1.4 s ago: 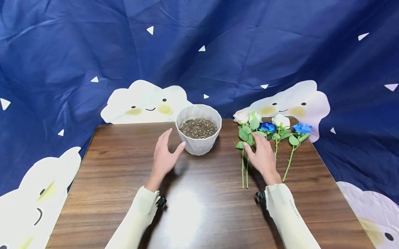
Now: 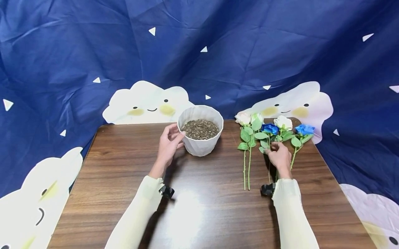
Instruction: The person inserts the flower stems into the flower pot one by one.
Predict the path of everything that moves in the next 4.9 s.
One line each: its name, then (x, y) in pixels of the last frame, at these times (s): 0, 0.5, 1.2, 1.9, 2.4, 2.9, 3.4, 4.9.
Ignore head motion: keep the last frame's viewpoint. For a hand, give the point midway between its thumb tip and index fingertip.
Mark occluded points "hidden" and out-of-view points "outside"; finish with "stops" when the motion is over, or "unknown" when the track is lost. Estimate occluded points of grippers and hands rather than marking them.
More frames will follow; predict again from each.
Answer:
dark blue rose: (269, 140) (268, 140) (268, 140) (270, 134) (273, 131) (274, 125) (277, 121) (269, 105)
right hand: (273, 146) (270, 151) (271, 149) (271, 142) (273, 137) (273, 133) (273, 130) (265, 115)

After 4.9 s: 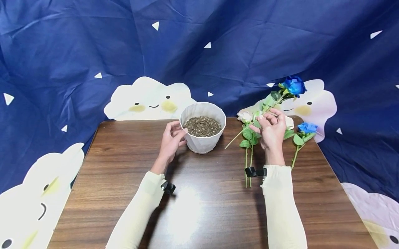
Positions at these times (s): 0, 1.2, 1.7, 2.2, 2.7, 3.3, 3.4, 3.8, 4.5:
dark blue rose: (275, 103) (263, 89) (257, 87) (246, 85) (231, 87) (219, 88) (215, 89) (212, 91) (211, 94)
right hand: (269, 113) (255, 98) (249, 96) (241, 97) (230, 100) (221, 103) (219, 104) (217, 106) (216, 109)

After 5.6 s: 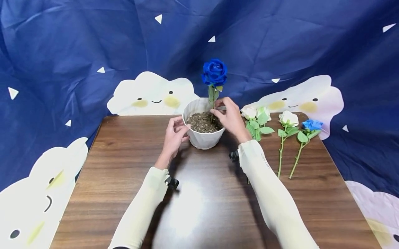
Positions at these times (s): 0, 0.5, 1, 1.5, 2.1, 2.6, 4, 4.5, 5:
pale green rose: (259, 127) (259, 127) (259, 127) (259, 127) (259, 127) (260, 129) (265, 112) (266, 102) (269, 93)
right hand: (218, 108) (237, 105) (255, 112) (261, 123) (262, 136) (261, 139) (269, 120) (270, 113) (272, 103)

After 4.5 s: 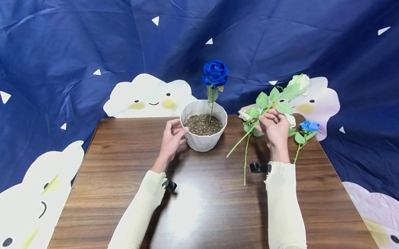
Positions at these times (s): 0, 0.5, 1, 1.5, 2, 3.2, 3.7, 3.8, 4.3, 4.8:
pale green rose: (269, 109) (272, 99) (274, 90) (267, 86) (239, 88) (202, 90) (198, 86) (199, 85) (197, 83) (199, 86)
right hand: (267, 115) (269, 105) (270, 97) (262, 94) (235, 95) (206, 100) (201, 98) (201, 98) (200, 99) (202, 102)

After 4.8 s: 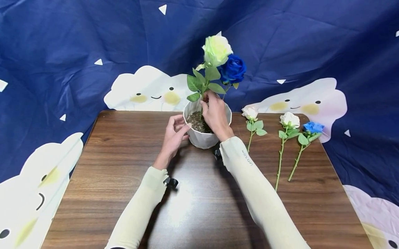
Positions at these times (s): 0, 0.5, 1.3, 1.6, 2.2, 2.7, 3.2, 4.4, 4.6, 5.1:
pale pink rose: (251, 136) (251, 136) (251, 136) (251, 136) (251, 136) (251, 136) (251, 136) (259, 139) (261, 136) (275, 126)
right hand: (207, 99) (208, 99) (206, 98) (213, 99) (240, 105) (255, 112) (261, 127) (255, 138) (256, 135) (264, 127)

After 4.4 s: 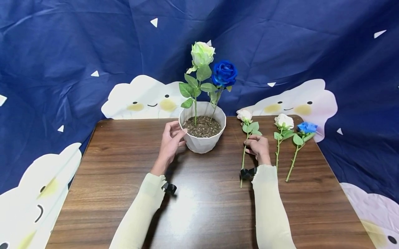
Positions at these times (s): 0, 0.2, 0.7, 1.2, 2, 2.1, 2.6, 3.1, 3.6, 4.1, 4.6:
pale pink rose: (247, 139) (247, 136) (255, 125) (266, 114) (280, 87) (282, 86) (268, 83) (238, 88) (224, 92) (221, 93) (219, 94)
right hand: (251, 140) (251, 137) (258, 129) (267, 118) (279, 95) (281, 93) (269, 92) (246, 96) (236, 100) (231, 102) (227, 104)

